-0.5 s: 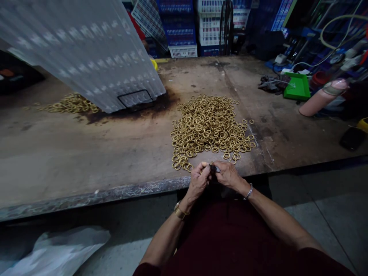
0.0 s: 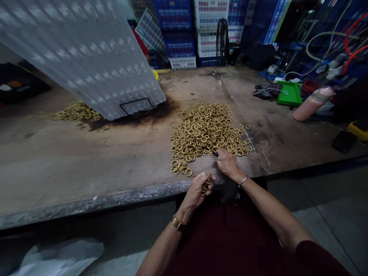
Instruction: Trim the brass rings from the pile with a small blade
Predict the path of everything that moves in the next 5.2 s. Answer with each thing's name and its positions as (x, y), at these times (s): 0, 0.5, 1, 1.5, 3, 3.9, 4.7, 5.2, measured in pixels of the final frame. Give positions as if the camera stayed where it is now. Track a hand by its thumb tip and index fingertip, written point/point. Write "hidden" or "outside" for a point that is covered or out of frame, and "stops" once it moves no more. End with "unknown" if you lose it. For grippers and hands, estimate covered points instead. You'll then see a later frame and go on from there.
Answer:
small utility knife: (218, 156) (212, 154) (215, 160) (216, 166) (218, 171) (235, 158) (228, 166) (226, 167)
handful of brass rings: (206, 186) (199, 181) (202, 180) (199, 174) hidden hidden hidden hidden
brass ring: hidden hidden (208, 163) (208, 168) (213, 179) hidden hidden hidden
brass ring: hidden hidden hidden hidden (230, 165) (232, 167) (219, 173) (218, 175)
left hand: (209, 173)/(208, 179) (201, 169)/(203, 172) (205, 166)/(204, 164) (208, 169)/(208, 172) (213, 178)/(212, 183) (214, 184)/(215, 189) (218, 175)/(219, 175) (220, 175)/(219, 176)
right hand: (217, 158)/(215, 155) (214, 156)/(213, 153) (212, 161)/(208, 159) (209, 166)/(211, 169) (221, 175)/(218, 173) (235, 161)/(235, 158) (220, 169)/(221, 171) (219, 170)/(221, 173)

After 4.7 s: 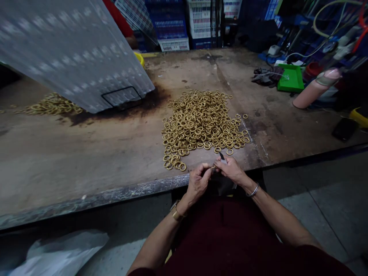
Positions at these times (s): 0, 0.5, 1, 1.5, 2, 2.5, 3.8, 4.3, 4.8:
small utility knife: (223, 159) (222, 160) (219, 168) (217, 169) (219, 161) (229, 159) (220, 159) (218, 167) (213, 171)
brass ring: (213, 167) (213, 170) (214, 167) (213, 168) (212, 174) (206, 174) hidden hidden hidden
brass ring: hidden hidden (229, 161) (229, 161) (228, 161) (227, 161) (211, 166) (209, 167) (207, 169)
left hand: (213, 170)/(214, 169) (214, 170)/(213, 170) (214, 169)/(212, 169) (213, 169)/(211, 170) (213, 175)/(210, 177) (206, 170)/(206, 171) (211, 167)/(211, 169) (208, 168)/(207, 169) (209, 169)/(208, 170)
right hand: (215, 163)/(216, 165) (214, 164)/(216, 167) (218, 170)/(216, 171) (219, 171)/(215, 172) (224, 166)/(219, 162) (227, 162)/(228, 156) (211, 163)/(212, 166) (217, 168)/(214, 168) (216, 172)/(212, 172)

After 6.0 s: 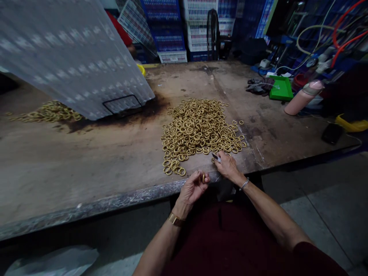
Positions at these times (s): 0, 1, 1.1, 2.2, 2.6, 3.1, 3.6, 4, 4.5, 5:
small utility knife: (217, 158) (214, 164) (213, 165) (216, 163) (213, 165) (211, 170) (214, 164) (214, 163) (214, 167) (210, 171)
handful of brass rings: (204, 178) hidden hidden (199, 184) (198, 182) (199, 184) (200, 183) (201, 182) (201, 178) (200, 178)
brass ring: (214, 160) (205, 169) (205, 170) (205, 169) (203, 173) (203, 172) (205, 171) (205, 170) (204, 167) (203, 170)
right hand: (216, 160)/(216, 158) (206, 166)/(209, 170) (206, 167)/(209, 169) (212, 165)/(210, 168) (205, 169)/(205, 172) (204, 171)/(205, 173) (205, 167)/(208, 170) (207, 166)/(207, 168) (210, 168)/(210, 172) (209, 173)/(207, 175)

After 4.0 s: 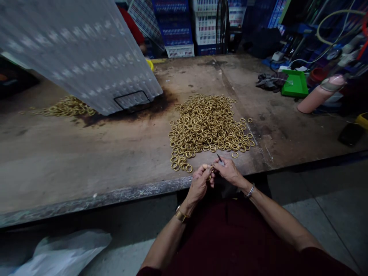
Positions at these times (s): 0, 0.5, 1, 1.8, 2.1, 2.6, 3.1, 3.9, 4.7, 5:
small utility knife: (221, 161) (221, 165) (216, 169) (234, 156) (225, 158) (225, 157) (222, 158) (220, 166) (214, 150) (216, 150)
handful of brass rings: (208, 179) (208, 176) (207, 176) (205, 175) (204, 176) hidden hidden hidden (203, 179) (200, 177)
brass ring: (235, 155) (235, 155) (235, 155) hidden hidden (213, 164) (213, 167) (211, 166) hidden hidden
left hand: (211, 168)/(211, 170) (210, 165)/(208, 168) (209, 166)/(208, 169) (207, 167)/(206, 170) (206, 168)/(203, 171) (211, 166)/(210, 163) (212, 167)/(212, 167) (211, 166)/(210, 168) (205, 168)/(204, 173) (201, 166)/(203, 170)
right hand: (213, 164)/(214, 166) (216, 166)/(216, 170) (216, 171)/(214, 173) (232, 158)/(233, 154) (225, 159)/(223, 159) (215, 161)/(215, 160) (214, 161)/(216, 166) (217, 167)/(216, 169) (214, 152)/(214, 148) (216, 153)/(215, 151)

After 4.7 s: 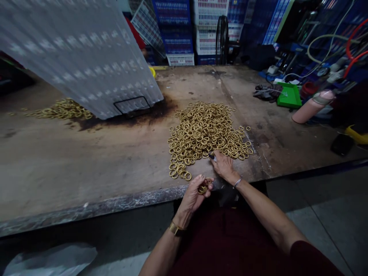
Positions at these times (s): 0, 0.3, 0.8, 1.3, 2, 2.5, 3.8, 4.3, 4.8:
small utility knife: (213, 157) (216, 158) (222, 160) (219, 163) (219, 166) stops
handful of brass rings: (203, 187) (200, 186) (201, 175) (199, 177) (202, 176) (206, 187) (202, 187) hidden hidden
brass ring: hidden (211, 158) (214, 170) (210, 171) (210, 171) (210, 174) (208, 176) stops
left hand: (206, 176)/(204, 181) (201, 174)/(202, 178) (211, 170)/(209, 168) (208, 171)/(207, 169) (211, 173)/(210, 172) (211, 175)/(209, 178) (207, 174)/(203, 179) (208, 174)/(206, 175) (210, 177)/(208, 176)
right hand: (213, 159)/(214, 155) (216, 160)/(215, 158) (215, 167)/(216, 164) (213, 169)/(212, 169) (211, 168)/(213, 172) (211, 168)/(212, 172) (209, 171)/(209, 173) (208, 170)/(210, 173) (210, 170)/(213, 172)

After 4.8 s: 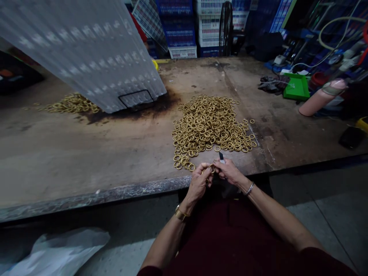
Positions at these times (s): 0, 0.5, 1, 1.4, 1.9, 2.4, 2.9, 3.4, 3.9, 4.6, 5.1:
small utility knife: (222, 159) (223, 160) (217, 170) (219, 160) (217, 149) (219, 157) (226, 153) (222, 161) (226, 165) (230, 163) (227, 174)
handful of brass rings: hidden hidden hidden hidden (203, 178) (204, 175) (207, 169) hidden hidden (219, 188) hidden
brass ring: hidden hidden hidden hidden hidden hidden (219, 162) (218, 174) (217, 174) (223, 173) (225, 172)
left hand: (213, 167)/(211, 168) (212, 168)/(210, 170) (211, 167)/(209, 169) (214, 170)/(211, 175) (206, 168)/(205, 170) (208, 165)/(205, 168) (215, 166)/(216, 162) (217, 177)/(218, 171) (217, 179)/(216, 176) (226, 175)/(223, 176) (228, 174)/(225, 178)
right hand: (213, 161)/(216, 163) (217, 163)/(217, 166) (219, 171)/(214, 171) (222, 165)/(218, 162) (217, 152)/(217, 148) (217, 160)/(221, 156) (216, 159)/(222, 160) (215, 168)/(221, 171) (217, 169)/(218, 173) (223, 166)/(223, 172) (227, 177)/(223, 177)

